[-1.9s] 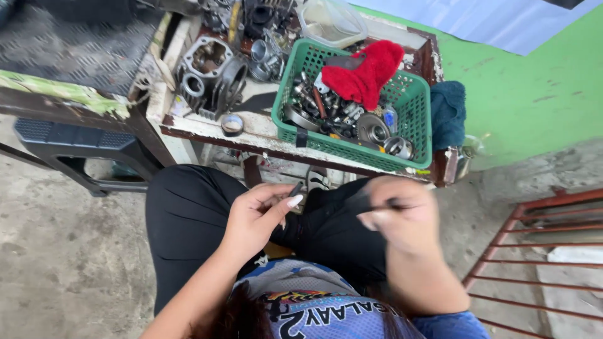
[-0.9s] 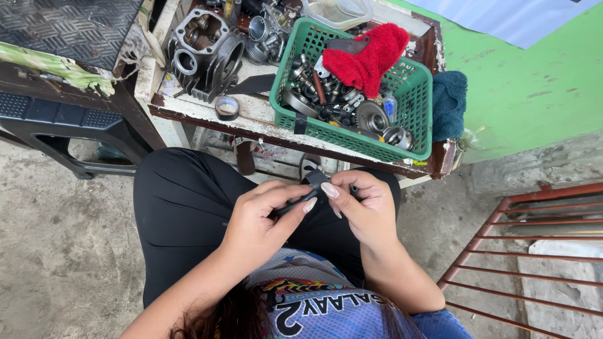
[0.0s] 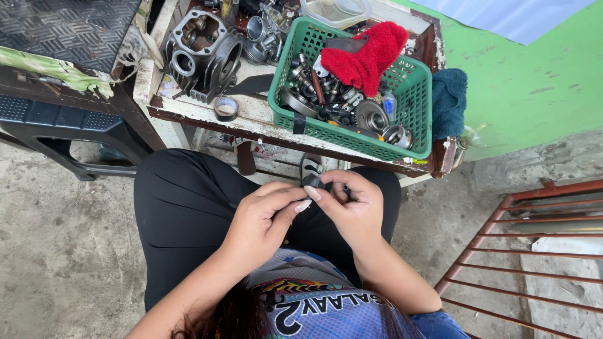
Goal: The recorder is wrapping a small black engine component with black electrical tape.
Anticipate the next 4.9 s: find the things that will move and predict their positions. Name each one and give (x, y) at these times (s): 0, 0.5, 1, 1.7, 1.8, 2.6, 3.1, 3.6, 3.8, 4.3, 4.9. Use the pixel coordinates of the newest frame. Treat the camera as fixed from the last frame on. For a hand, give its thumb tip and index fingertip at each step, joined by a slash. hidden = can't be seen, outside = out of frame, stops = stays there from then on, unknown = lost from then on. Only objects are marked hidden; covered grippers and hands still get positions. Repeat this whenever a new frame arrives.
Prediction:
thin black rubber hose: (303, 201) (309, 198) (305, 200) (311, 184) (312, 186) (314, 191) (316, 192) (317, 194) (319, 198) (321, 203) (321, 204)
strip of black electrical tape: (312, 182) (318, 188) (314, 193) (315, 193) (316, 196) (322, 203) (325, 203) (321, 202) (324, 203) (330, 212) (325, 206)
left hand: (301, 203)/(312, 192) (294, 202)/(307, 190) (307, 209)/(312, 187) (293, 185)/(305, 180) (294, 186)/(307, 182) (298, 193)/(311, 186) (303, 197)/(316, 191) (300, 199)/(316, 189) (302, 205)/(320, 193) (307, 210)/(327, 195) (309, 202)/(319, 194)
right hand: (312, 193)/(321, 181) (329, 202)/(330, 189) (324, 194)/(318, 193) (340, 187)/(331, 176) (337, 191)/(333, 173) (334, 190)/(334, 186) (335, 189)/(334, 186) (335, 194)/(333, 189) (335, 196)/(336, 189) (334, 198)/(338, 191) (332, 200)/(335, 195)

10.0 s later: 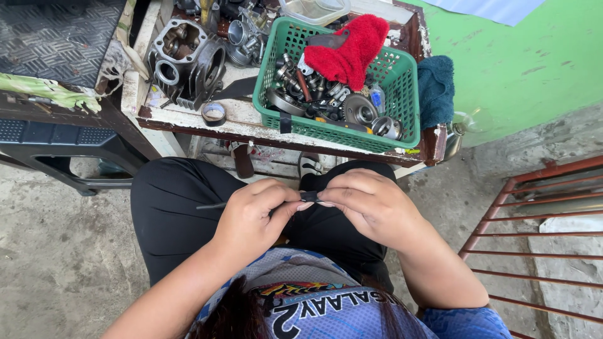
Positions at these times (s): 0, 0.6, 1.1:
left hand: (302, 202)/(302, 200) (314, 208)/(308, 195) (309, 210)/(300, 205)

